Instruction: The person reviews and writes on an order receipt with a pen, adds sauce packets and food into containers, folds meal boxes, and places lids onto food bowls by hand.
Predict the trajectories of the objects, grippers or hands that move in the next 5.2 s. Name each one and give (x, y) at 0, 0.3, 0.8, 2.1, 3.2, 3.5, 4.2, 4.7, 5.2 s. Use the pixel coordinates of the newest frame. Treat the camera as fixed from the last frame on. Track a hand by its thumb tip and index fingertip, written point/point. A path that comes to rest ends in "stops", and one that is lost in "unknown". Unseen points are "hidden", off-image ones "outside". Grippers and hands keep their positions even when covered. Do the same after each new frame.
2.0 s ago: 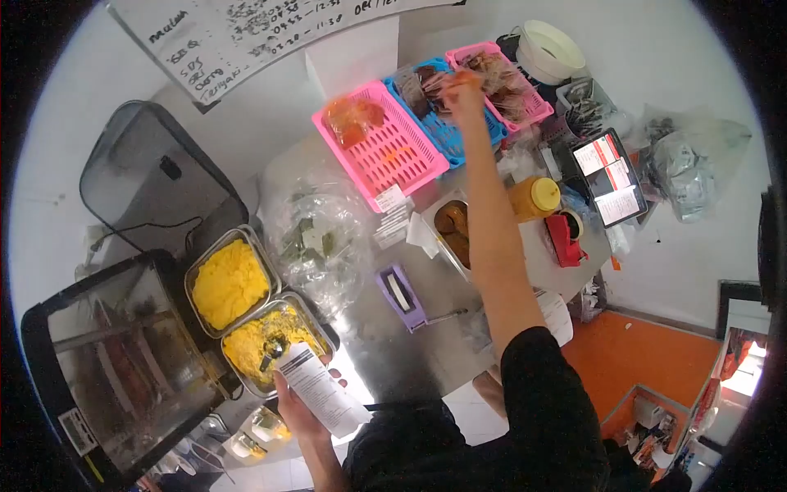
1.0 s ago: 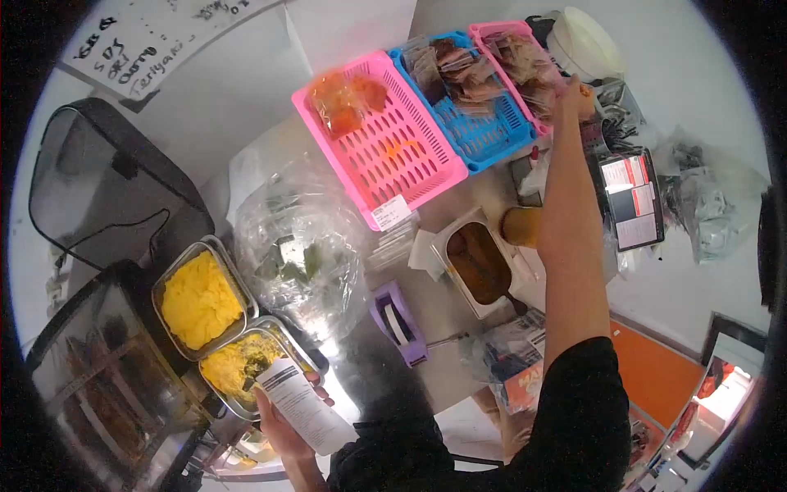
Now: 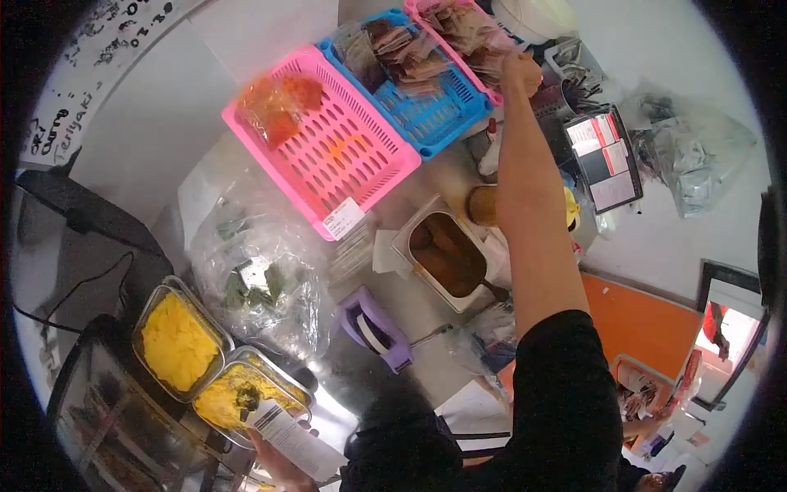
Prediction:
white printed order receipt: (295, 440) (301, 461) outside outside outside (347, 467) (336, 452) stops
green-tipped pen: (429, 336) (429, 336) (429, 336) (429, 336) (429, 336) (432, 336) (375, 428) (370, 431) (376, 427)
orange sauce packet: (532, 74) (531, 48) (361, 163) outside (256, 480) stops
clear packet of brown sauce: hidden (513, 56) (346, 121) outside (268, 457) stops
left hand: (245, 429)/(268, 405) (250, 448)/(271, 423) outside outside (336, 472)/(328, 466) (345, 443)/(316, 439) (357, 441)/(326, 428) stops
right hand: (520, 49)/(521, 67) (550, 41)/(538, 42) (373, 138)/(361, 133) outside (380, 414)/(383, 406) (415, 353)/(419, 343) (355, 433)/(359, 432) (349, 435)/(352, 433) (355, 431)/(358, 429)

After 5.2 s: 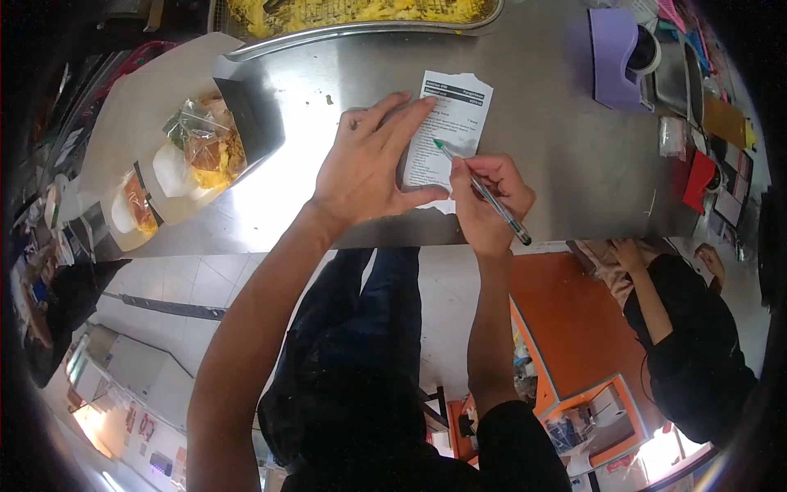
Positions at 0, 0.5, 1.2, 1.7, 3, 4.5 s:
green-tipped pen: (482, 192) (484, 205) (468, 225) (453, 235) hidden (422, 127)
red cardboard meal box: (205, 148) (205, 148) (205, 148) (205, 148) (205, 148) (259, 166)
left hand: (444, 195)/(428, 102) (444, 197)/(427, 103) (445, 202)/(428, 103) (442, 212)/(432, 105) (412, 234)/(371, 159) (213, 220)/(173, 199)
right hand: (456, 163)/(466, 164) (455, 176)/(466, 175) (441, 195)/(452, 195) (432, 209)/(441, 209) (93, 96)/(83, 56) (261, 217)/(282, 205)

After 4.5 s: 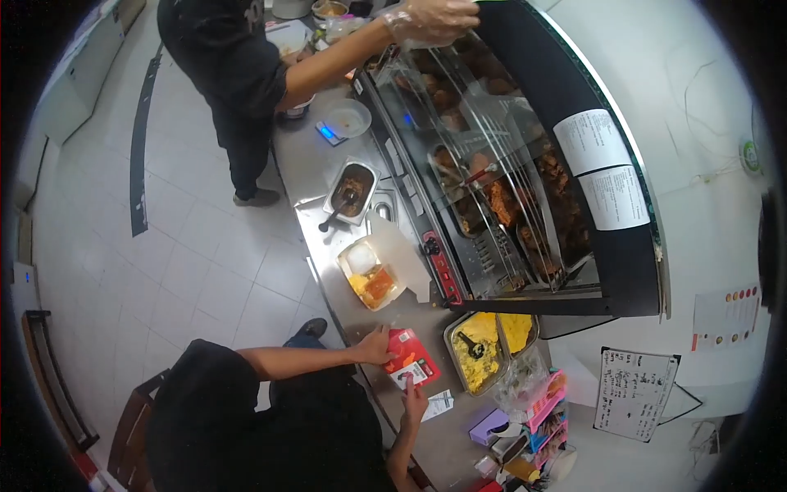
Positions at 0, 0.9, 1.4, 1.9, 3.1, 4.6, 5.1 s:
red cardboard meal box: (409, 359) (411, 358) (417, 359) (411, 363) (420, 367) (432, 378) (419, 371)
left hand: (395, 354)/(388, 319) (404, 347)/(387, 338) (407, 369)/(422, 338) (408, 371)/(417, 341) (422, 356)/(421, 347) (419, 354)/(426, 352) (417, 354)/(425, 352)
right hand: (412, 379)/(408, 379) (427, 375)/(419, 373) (423, 360)/(443, 358) (423, 362)/(428, 366) (429, 363)/(437, 366) (465, 427)/(464, 423) (417, 354)/(426, 352)

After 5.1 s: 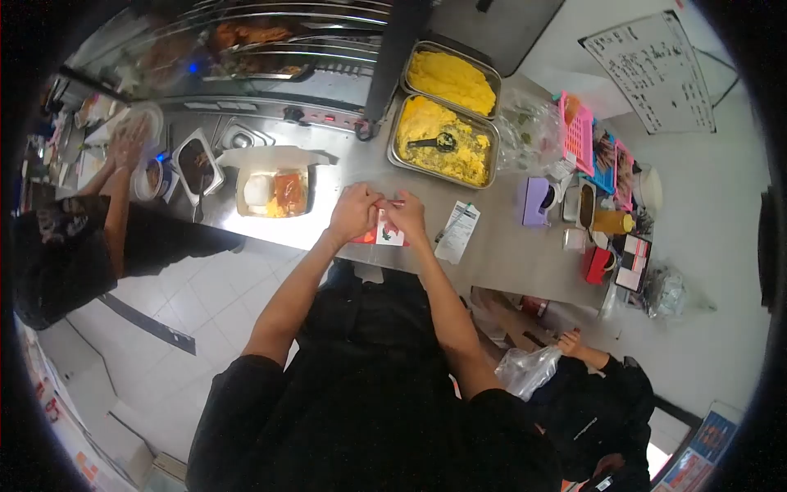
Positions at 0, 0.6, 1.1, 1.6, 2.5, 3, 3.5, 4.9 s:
red cardboard meal box: (381, 225) (364, 225) (475, 230) (519, 248) (569, 266) stops
red cardboard meal box: (274, 193) (274, 193) (275, 191) (283, 191) (375, 230) (383, 220) (397, 220) (398, 217)
left hand: (374, 209)/(381, 199) (360, 203)/(360, 197) (271, 197)/(258, 191) (243, 184)/(231, 183) (323, 183)/(332, 183) (370, 258)/(338, 237) (376, 228)/(355, 204) (397, 238)/(382, 198)
right hand: (385, 204)/(396, 191) (374, 248)/(375, 193) (461, 257)/(503, 228) (502, 258)/(537, 256) (362, 207)/(377, 174) (401, 195)/(417, 217) (423, 235)/(424, 227) (400, 214)/(415, 198)

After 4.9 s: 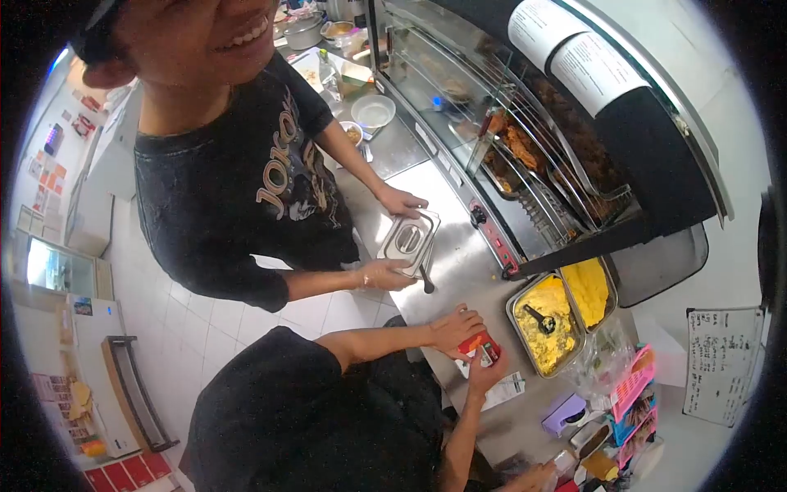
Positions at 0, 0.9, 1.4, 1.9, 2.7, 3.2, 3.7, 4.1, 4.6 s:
white printed order receipt: (503, 390) (503, 390) (503, 390) (503, 390) (503, 390) (503, 400) (494, 397) (499, 361) (475, 344)
green-tipped pen: (504, 382) (504, 382) (504, 382) (504, 382) (504, 382) (507, 407) (502, 410) (493, 412) (493, 412)
left hand: (467, 361)/(484, 328) (482, 328)/(483, 328) (484, 330)/(484, 327) (483, 338)/(496, 336) (500, 385)/(506, 381) (503, 398)/(519, 384) (502, 390)/(509, 380) (499, 357)/(506, 338) (465, 353)/(483, 333)
right hand: (481, 347)/(500, 346) (566, 426)/(569, 435) (539, 433)/(537, 430) (494, 339)/(502, 335) (554, 434)/(552, 428) (556, 431)/(565, 433) (543, 431)/(550, 439) (523, 418)/(537, 423) (486, 373)/(518, 362)

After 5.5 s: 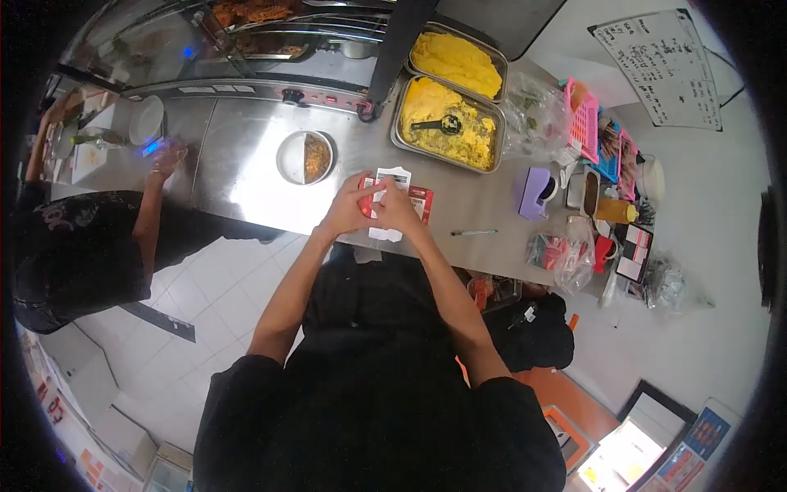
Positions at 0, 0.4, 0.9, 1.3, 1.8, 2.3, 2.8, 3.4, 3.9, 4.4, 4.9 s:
white printed order receipt: (390, 202) (383, 206) (494, 221) (520, 227) (525, 232) stops
red cardboard meal box: (396, 203) (394, 203) (491, 216) (516, 224) (522, 230) stops
white food bowl: (305, 157) (305, 157) (305, 157) (305, 157) (334, 156) (360, 159) (405, 178) stops
left hand: (383, 224)/(385, 184) (365, 204)/(359, 179) (337, 208)/(336, 203) (271, 178)/(261, 171) (312, 172)/(306, 164) (342, 181)/(328, 163) (376, 210)/(372, 195) (369, 196)/(366, 188) (358, 200)/(353, 197) (331, 190)/(324, 186) (352, 187)/(345, 177)
right hand: (376, 202)/(383, 187) (393, 225)/(391, 197) (482, 235)/(505, 211) (506, 233)/(527, 215) (440, 250)/(443, 241) (471, 231)/(478, 226) (435, 222)/(435, 219) (429, 121)/(432, 117) (446, 134)/(456, 140) (447, 202)/(449, 205) (414, 199)/(429, 188)

